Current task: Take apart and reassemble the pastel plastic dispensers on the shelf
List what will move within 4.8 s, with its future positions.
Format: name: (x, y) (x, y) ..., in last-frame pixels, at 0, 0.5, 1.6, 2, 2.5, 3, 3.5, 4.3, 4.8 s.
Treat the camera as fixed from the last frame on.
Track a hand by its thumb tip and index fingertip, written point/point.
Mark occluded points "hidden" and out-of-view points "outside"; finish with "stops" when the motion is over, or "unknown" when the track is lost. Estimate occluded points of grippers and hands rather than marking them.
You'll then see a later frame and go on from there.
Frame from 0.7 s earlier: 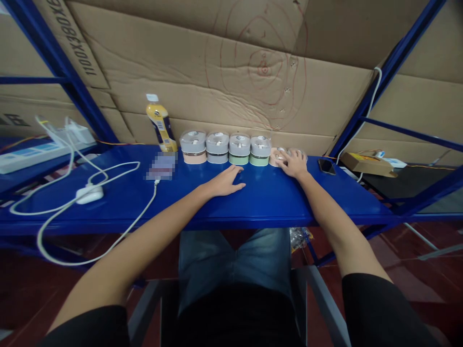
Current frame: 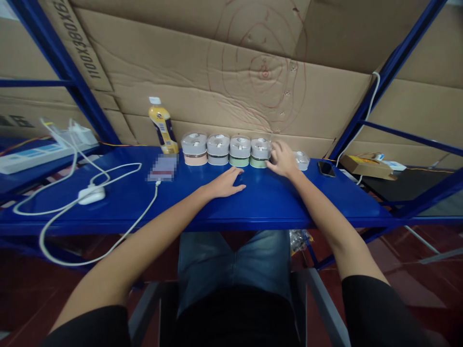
gray plastic dispenser: (260, 148) (260, 149) (248, 178) (251, 179) (235, 170) (250, 177) (251, 180) stops
left hand: (245, 186)/(245, 174) (244, 187)/(245, 174) (245, 194)/(246, 164) (248, 187)/(250, 182) (235, 177)/(228, 174) (251, 193)/(244, 158) (252, 198)/(250, 164) (246, 194)/(250, 168) (244, 195)/(250, 168)
right hand: (266, 162)/(271, 143) (262, 157)/(263, 142) (250, 185)/(247, 165) (270, 159)/(271, 156) (268, 174)/(269, 160) (251, 189)/(244, 165) (249, 191)/(243, 171) (252, 195)/(243, 168) (257, 196)/(245, 169)

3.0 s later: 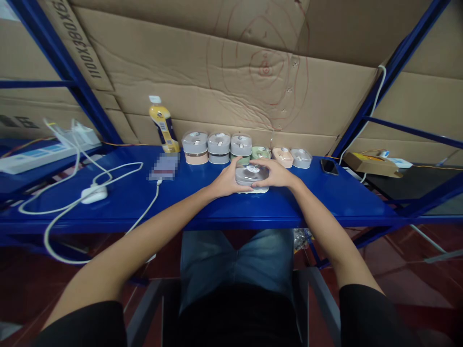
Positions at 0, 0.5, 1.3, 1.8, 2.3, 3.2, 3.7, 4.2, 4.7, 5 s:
gray plastic dispenser: (251, 175) (252, 179) (249, 179) (249, 179) (250, 179) (300, 149) stops
green plastic dispenser: (261, 153) (261, 153) (261, 153) (261, 153) (261, 153) (261, 153) (259, 157) (266, 169) (247, 179) (249, 181)
left hand: (253, 191)/(245, 156) (253, 196)/(251, 163) (247, 192)/(251, 166) (245, 193)/(251, 167) (242, 192)/(249, 166) (243, 176)/(242, 158) (243, 177)/(243, 162) (243, 179)/(243, 162) (247, 196)/(250, 166) (247, 192)/(250, 173)
right hand: (252, 187)/(245, 163) (250, 190)/(243, 169) (253, 193)/(244, 167) (258, 194)/(246, 167) (254, 194)/(245, 167) (295, 151)/(313, 144) (258, 166)/(261, 149) (258, 165)/(270, 157) (245, 196)/(238, 172) (262, 170)/(263, 156)

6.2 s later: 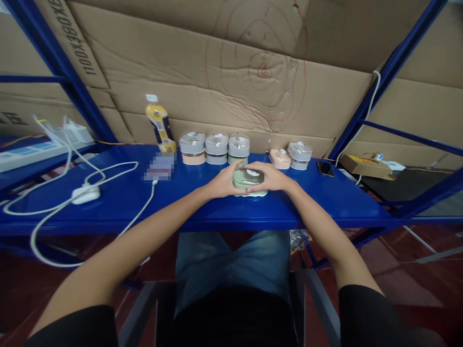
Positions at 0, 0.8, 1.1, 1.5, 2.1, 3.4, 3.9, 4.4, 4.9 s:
green plastic dispenser: (248, 178) (265, 175) (262, 162) (258, 156) stops
gray plastic dispenser: (239, 147) (239, 147) (239, 147) (239, 146) (253, 159) (248, 172) (249, 177) stops
left hand: (250, 195)/(247, 162) (241, 184)/(241, 169) (240, 182)/(242, 168) (242, 161)/(246, 141) (236, 168)/(253, 150) (245, 179)/(243, 178) (249, 189)/(246, 162) (251, 195)/(248, 161) (250, 194)/(247, 165)
right hand: (246, 194)/(239, 170) (266, 186)/(266, 165) (270, 167)/(269, 158) (273, 163)/(272, 163) (266, 161)/(269, 148) (266, 162)/(269, 153) (254, 182)/(253, 162) (245, 191)/(243, 167) (247, 193)/(242, 168)

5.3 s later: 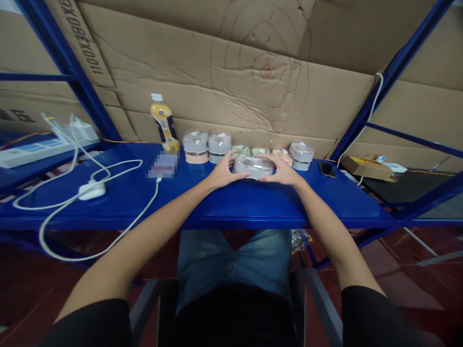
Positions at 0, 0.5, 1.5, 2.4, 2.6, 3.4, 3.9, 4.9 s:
gray plastic dispenser: (253, 167) (281, 145) (283, 149) stops
green plastic dispenser: (241, 151) (243, 155) (246, 177) (246, 164) (244, 168) (251, 178) (242, 179) (244, 155)
left hand: (247, 177)/(240, 151) (246, 170)/(247, 155) (242, 193)/(246, 165) (242, 172)/(241, 170) (243, 175)/(240, 169) (251, 192)/(249, 166) (242, 196)/(234, 173) (232, 153)/(229, 135)
right hand: (258, 181)/(255, 157) (275, 150)/(291, 141) (243, 193)/(243, 169) (269, 163)/(272, 159) (267, 166)/(271, 156) (249, 188)/(247, 167) (246, 189)/(242, 167) (263, 160)/(264, 161)

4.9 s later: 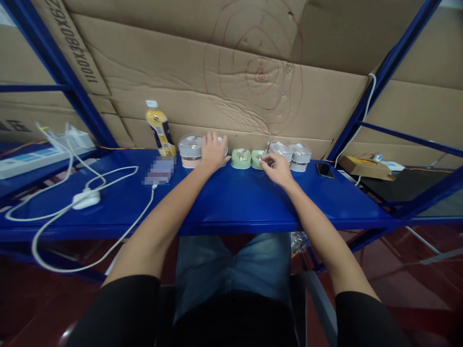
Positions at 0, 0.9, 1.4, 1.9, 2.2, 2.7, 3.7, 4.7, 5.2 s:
gray plastic dispenser: (216, 147) (253, 182) (245, 181) (246, 184) (243, 174) (247, 180) stops
left hand: (229, 156)/(226, 138) (237, 186)/(253, 178) (245, 199)/(244, 167) (245, 196)/(249, 183) (241, 184)/(241, 178) (246, 196)/(242, 165) (249, 202)/(249, 168) (244, 199)/(248, 171) (245, 198)/(247, 171)
right hand: (260, 162)/(261, 163) (252, 186)/(249, 159) (244, 197)/(241, 171) (264, 157)/(266, 148) (262, 157)/(267, 149) (250, 185)/(249, 161) (247, 194)/(241, 173) (250, 194)/(247, 169) (251, 192)/(248, 169)

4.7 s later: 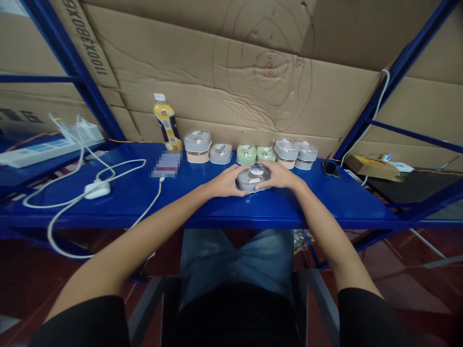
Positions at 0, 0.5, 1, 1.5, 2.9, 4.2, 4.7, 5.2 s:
gray plastic dispenser: (252, 178) (255, 178) (254, 177) (258, 143) (268, 147) stops
gray plastic dispenser: (221, 153) (221, 153) (221, 153) (221, 153) (228, 161) (246, 167) (243, 163) (255, 177)
left hand: (249, 195)/(253, 168) (250, 194)/(252, 167) (251, 193)/(252, 167) (263, 152)/(251, 136) (231, 171)/(229, 161) (244, 174)/(242, 171) (241, 172)/(239, 163) (256, 192)/(253, 161)
right hand: (254, 191)/(252, 165) (256, 188)/(254, 166) (258, 192)/(254, 167) (297, 135)/(286, 142) (277, 146)/(273, 155) (274, 176)/(275, 162) (275, 175)/(275, 161) (255, 189)/(248, 166)

